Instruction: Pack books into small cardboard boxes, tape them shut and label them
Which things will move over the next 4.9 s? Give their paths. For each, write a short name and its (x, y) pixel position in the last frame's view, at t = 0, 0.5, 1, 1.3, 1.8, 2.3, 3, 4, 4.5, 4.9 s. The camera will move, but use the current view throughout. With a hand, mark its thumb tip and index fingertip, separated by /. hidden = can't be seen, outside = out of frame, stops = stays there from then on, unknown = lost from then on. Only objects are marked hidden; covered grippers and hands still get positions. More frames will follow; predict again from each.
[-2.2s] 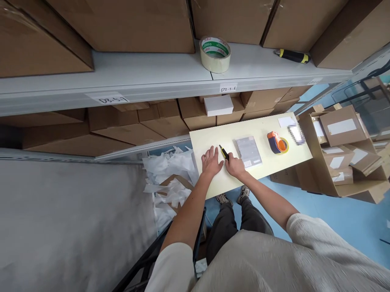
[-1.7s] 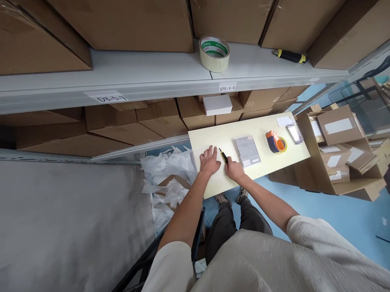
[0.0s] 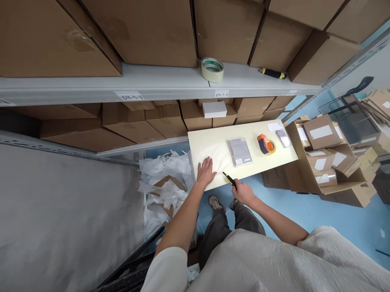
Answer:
yellow and black utility knife: (230, 180) (250, 150) (280, 87) (269, 79) (274, 79) stops
white foam sheet offcut: (206, 166) (206, 166) (206, 166) (206, 166) (206, 166) (206, 166) (201, 161) (163, 197) (142, 210) (152, 201)
left hand: (214, 171)/(213, 158) (214, 171)/(212, 159) (211, 171)/(211, 158) (209, 171)/(209, 158) (211, 170)/(210, 158) (211, 157)/(209, 149) (209, 157)/(202, 149) (153, 188)/(158, 183) (130, 205)/(137, 201) (148, 199)/(150, 192)
right hand: (235, 186)/(234, 183) (251, 157)/(247, 154) (283, 94)/(278, 90) (275, 85)/(270, 81) (259, 106)/(253, 102) (222, 156)/(218, 148) stops

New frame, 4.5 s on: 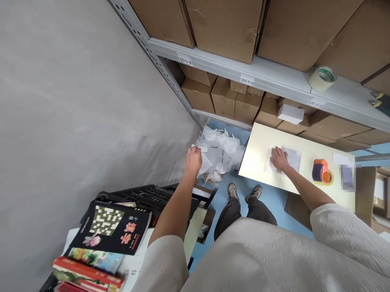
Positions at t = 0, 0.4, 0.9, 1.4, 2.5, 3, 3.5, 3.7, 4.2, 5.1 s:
white foam wrapping sheet: (272, 160) (273, 160) (274, 160) (287, 160) (284, 157) (273, 155) (270, 153) (267, 144) (264, 137) (268, 139)
small grey book: (291, 161) (291, 161) (291, 161) (289, 161) (284, 156) (270, 155) (267, 153) (264, 143) (261, 137) (267, 141)
left hand: (200, 152)/(203, 152) (209, 155)/(211, 152) (230, 154)/(234, 151) (268, 155)/(272, 152) (277, 151)/(276, 152) (263, 152)/(261, 152) (258, 154)/(257, 149) (255, 148)/(254, 141) (252, 146)/(255, 140) (260, 162)/(263, 156)
right hand: (272, 157)/(272, 148) (272, 157)/(273, 149) (276, 158)/(275, 150) (292, 163)/(292, 156) (293, 158)/(289, 157) (279, 161)/(277, 158) (273, 157)/(274, 155) (269, 148)/(270, 146) (266, 142)/(265, 140) (282, 173)/(280, 169)

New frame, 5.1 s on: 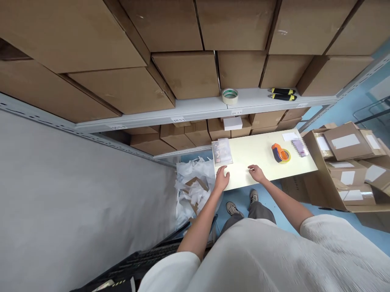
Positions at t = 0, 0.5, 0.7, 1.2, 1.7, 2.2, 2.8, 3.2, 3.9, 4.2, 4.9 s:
left hand: (227, 172)/(228, 166) (231, 182)/(229, 175) (231, 193)/(227, 187) (218, 275)/(210, 271) outside outside outside outside outside outside outside
right hand: (250, 170)/(248, 168) (254, 166)/(250, 166) (249, 170)/(245, 170) (222, 226)/(219, 228) outside outside outside outside outside outside outside

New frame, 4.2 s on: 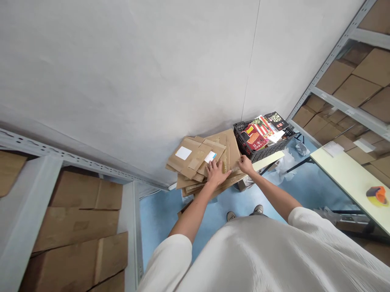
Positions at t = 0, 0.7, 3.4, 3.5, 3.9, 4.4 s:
small cardboard box with white label: (226, 151) (231, 146) (334, 163) (332, 165) stops
right hand: (238, 161)/(239, 158) (253, 147)/(252, 144) (361, 187)/(362, 191) (357, 188)/(358, 192) (350, 184)/(353, 186) (347, 180)/(347, 180)

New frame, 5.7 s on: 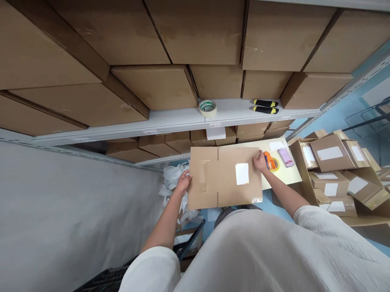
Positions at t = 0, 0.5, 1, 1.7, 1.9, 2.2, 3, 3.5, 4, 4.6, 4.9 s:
small cardboard box with white label: (225, 176) (236, 158) (245, 158) (246, 160) (246, 160) (247, 162) (245, 161) (245, 162) (242, 160) (241, 160) (245, 161)
left hand: (193, 176)/(193, 171) (202, 163)/(201, 162) (214, 154)/(213, 155) (224, 152)/(222, 145) (224, 153)/(220, 144) (218, 171)/(217, 149) (222, 159)/(222, 148) (222, 163)/(222, 152) (222, 159)/(221, 148) (221, 161)/(219, 148) (226, 164)/(223, 151)
right hand: (254, 157)/(259, 149) (270, 141)/(272, 135) (281, 141)/(279, 139) (268, 153)/(268, 141) (269, 153)/(268, 140) (271, 153)/(268, 144) (270, 151)/(265, 150) (263, 154)/(263, 147) (260, 153)/(260, 146) (259, 153)/(258, 146) (264, 153)/(264, 145)

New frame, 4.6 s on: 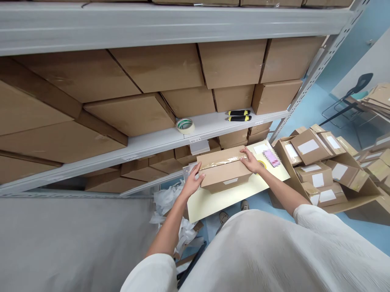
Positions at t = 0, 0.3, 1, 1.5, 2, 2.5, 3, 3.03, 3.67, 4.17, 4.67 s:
small cardboard box with white label: (225, 168) (230, 168) (228, 167) (229, 165) (229, 166) (230, 168) (230, 170) (230, 171) (231, 174) stops
orange and blue tape dispenser: (261, 165) (261, 165) (260, 162) (259, 161) (260, 159) (253, 139) (222, 163) (221, 163) (224, 164) stops
left hand: (206, 173)/(203, 161) (211, 175)/(207, 163) (213, 172)/(207, 161) (215, 170)/(208, 160) (215, 171)/(208, 160) (216, 170)/(209, 159) (217, 170)/(210, 160) (217, 170)/(210, 160) (217, 158)/(213, 155) (215, 160)/(209, 154) (214, 159)/(207, 153)
right hand: (241, 158)/(240, 151) (245, 157)/(245, 150) (245, 157)/(244, 151) (256, 171)/(256, 169) (258, 170)/(258, 168) (257, 152)/(251, 150) (242, 156)/(233, 156) (242, 156)/(233, 156) (244, 156)/(237, 156) (238, 163)/(233, 156) (238, 163)/(230, 153)

